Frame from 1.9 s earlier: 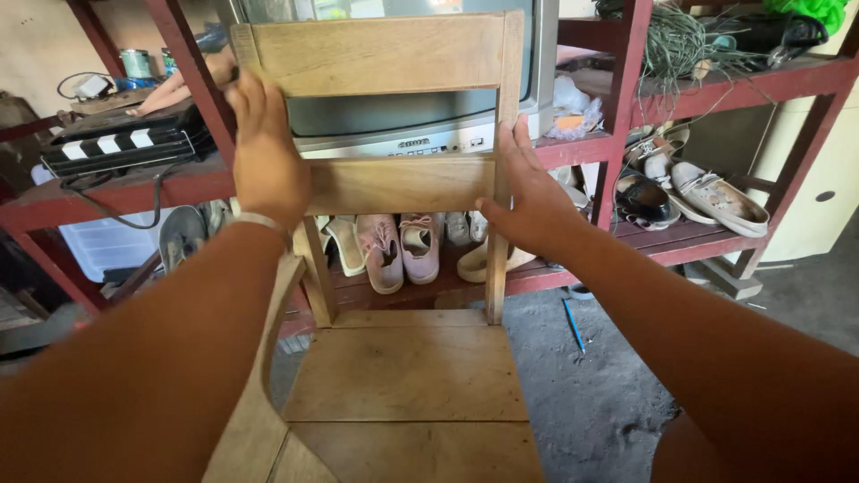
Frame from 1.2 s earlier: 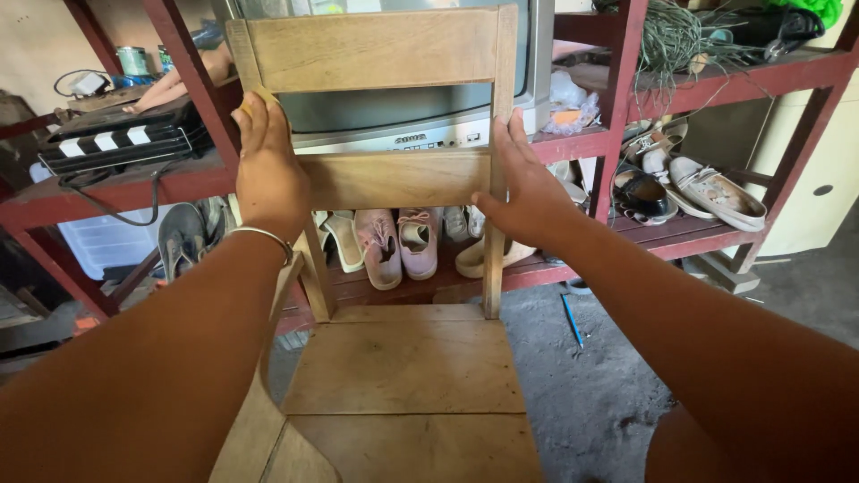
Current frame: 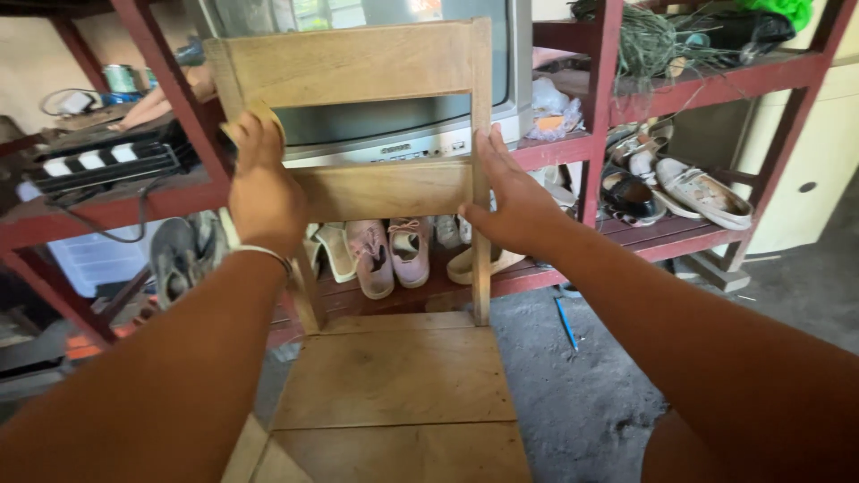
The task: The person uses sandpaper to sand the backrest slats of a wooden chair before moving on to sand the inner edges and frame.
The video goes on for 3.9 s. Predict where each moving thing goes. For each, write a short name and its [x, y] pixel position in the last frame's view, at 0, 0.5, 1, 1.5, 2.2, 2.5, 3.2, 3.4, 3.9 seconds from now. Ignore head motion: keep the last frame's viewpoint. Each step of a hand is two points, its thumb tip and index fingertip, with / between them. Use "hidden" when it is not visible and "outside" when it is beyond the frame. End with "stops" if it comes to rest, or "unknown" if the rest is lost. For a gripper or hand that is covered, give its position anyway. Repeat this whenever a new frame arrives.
folded yellow sandpaper: [250, 126] [253, 75] [255, 47] [256, 120] [316, 140] [326, 180] [340, 33] [332, 44] [233, 48]
left hand: [273, 172]/[271, 117] [268, 133]/[271, 73] [268, 113]/[265, 47] [282, 167]/[274, 118] [315, 191]/[315, 153] [317, 187]/[328, 174] [243, 241]/[240, 222] [252, 241]/[248, 221] [266, 241]/[260, 221]
right hand: [466, 213]/[483, 127] [468, 216]/[483, 133] [467, 217]/[481, 135] [464, 218]/[476, 142] [458, 187]/[468, 108] [349, 172]/[351, 138] [344, 44]/[321, 15] [367, 73]/[333, 28] [262, 71]/[239, 38]

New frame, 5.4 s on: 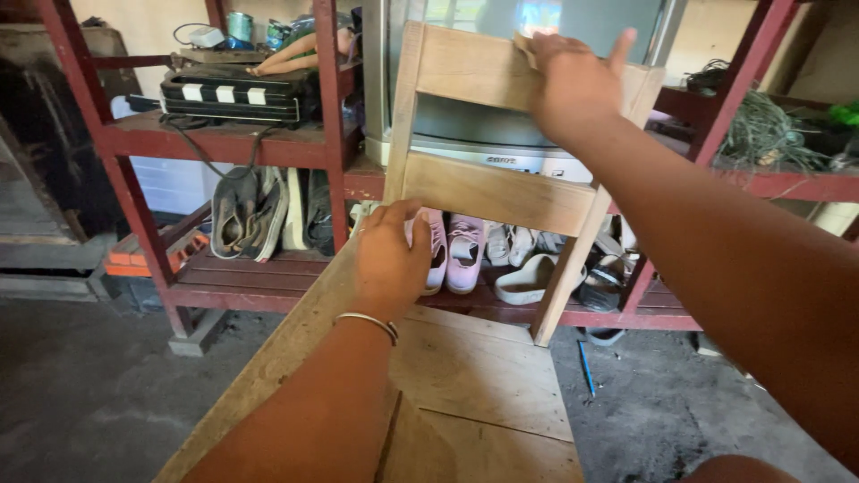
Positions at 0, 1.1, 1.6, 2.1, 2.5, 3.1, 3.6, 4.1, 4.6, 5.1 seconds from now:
folded yellow sandpaper: [528, 50] [498, 46] [602, 63] [486, 40] [582, 58] [506, 41] [553, 53] [558, 51] [527, 46] [588, 57]
right hand: [560, 81]/[539, 39] [524, 70]/[508, 39] [616, 100]/[602, 62] [501, 56]/[493, 36] [598, 77]/[583, 45] [523, 73]/[515, 55] [572, 81]/[559, 43] [575, 82]/[562, 43] [553, 65]/[529, 40] [594, 74]/[590, 64]

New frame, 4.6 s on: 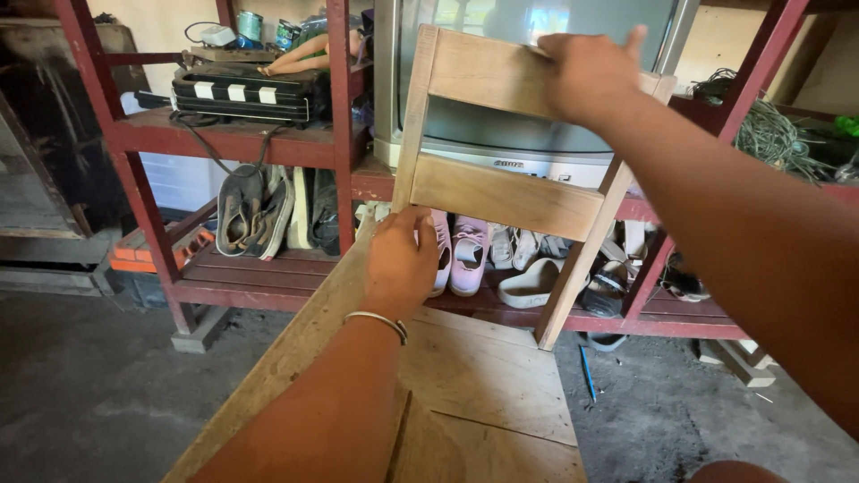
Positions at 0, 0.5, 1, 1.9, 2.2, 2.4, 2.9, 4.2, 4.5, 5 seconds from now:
folded yellow sandpaper: [540, 52] [600, 64] [500, 41] [571, 62] [445, 42] [440, 37] [613, 68] [624, 71] [571, 61] [452, 39]
left hand: [425, 220]/[424, 213] [427, 220]/[427, 215] [429, 222]/[427, 215] [431, 226]/[430, 218] [437, 229]/[437, 224] [440, 232]/[438, 226] [435, 234]/[435, 233] [443, 240]/[441, 238] [445, 239]/[442, 236] [451, 246]/[449, 245]
right hand: [565, 72]/[541, 46] [605, 81]/[601, 71] [517, 59]/[503, 40] [578, 91]/[577, 54] [471, 71]/[461, 28] [468, 74]/[451, 21] [626, 100]/[628, 53] [637, 98]/[637, 55] [583, 84]/[582, 52] [466, 64]/[451, 23]

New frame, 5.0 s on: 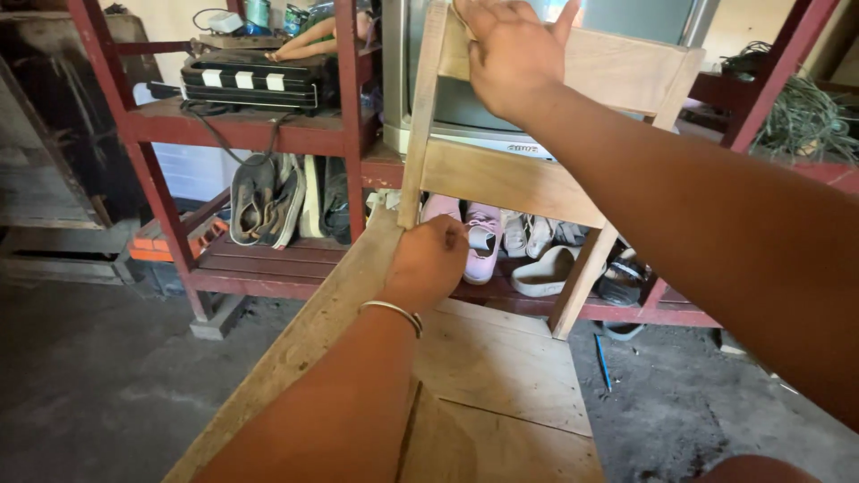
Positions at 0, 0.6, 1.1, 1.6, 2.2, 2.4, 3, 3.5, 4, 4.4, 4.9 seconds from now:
folded yellow sandpaper: [462, 19] [643, 36] [528, 27] [581, 31] [581, 32] [504, 21] [613, 42] [568, 35] [548, 37] [618, 48] [496, 31]
right hand: [477, 45]/[461, 1] [654, 66]/[661, 33] [543, 50]/[540, 24] [591, 47]/[593, 25] [593, 57]/[592, 26] [521, 39]/[512, 19] [631, 77]/[625, 24] [586, 75]/[583, 20] [569, 75]/[561, 18] [636, 85]/[635, 28] [515, 67]/[508, 15]

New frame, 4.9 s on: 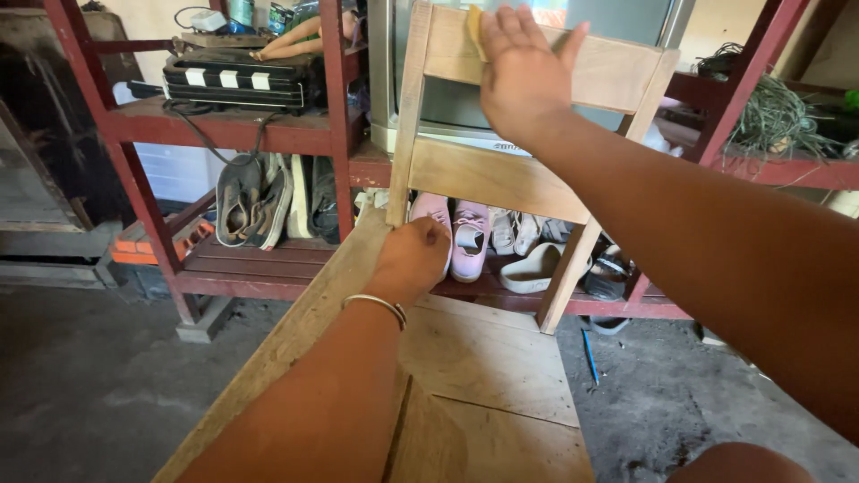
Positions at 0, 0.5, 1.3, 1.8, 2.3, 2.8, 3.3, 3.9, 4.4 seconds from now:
folded yellow sandpaper: [478, 32] [563, 45] [452, 33] [546, 101] [477, 64] [553, 96] [469, 57] [580, 88] [490, 68]
right hand: [497, 67]/[489, 17] [582, 82]/[575, 29] [476, 65]/[466, 21] [569, 136]/[559, 81] [499, 104]/[487, 50] [568, 141]/[564, 76] [485, 104]/[475, 45] [591, 140]/[588, 83] [517, 111]/[493, 58]

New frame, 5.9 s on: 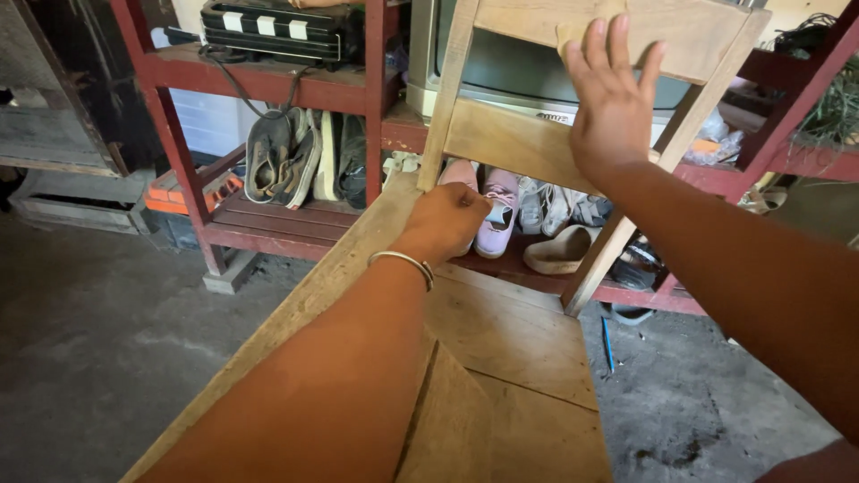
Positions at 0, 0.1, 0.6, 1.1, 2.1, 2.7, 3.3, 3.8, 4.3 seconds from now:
folded yellow sandpaper: [573, 40] [568, 32] [542, 39] [516, 22] [494, 27] [496, 55] [479, 43] [549, 30] [550, 19]
right hand: [597, 99]/[572, 50] [591, 95]/[568, 42] [571, 98]/[540, 43] [548, 68]/[518, 13] [531, 76]/[493, 31] [517, 103]/[482, 64] [514, 75]/[482, 39] [583, 66]/[550, 25] [583, 78]/[553, 27]

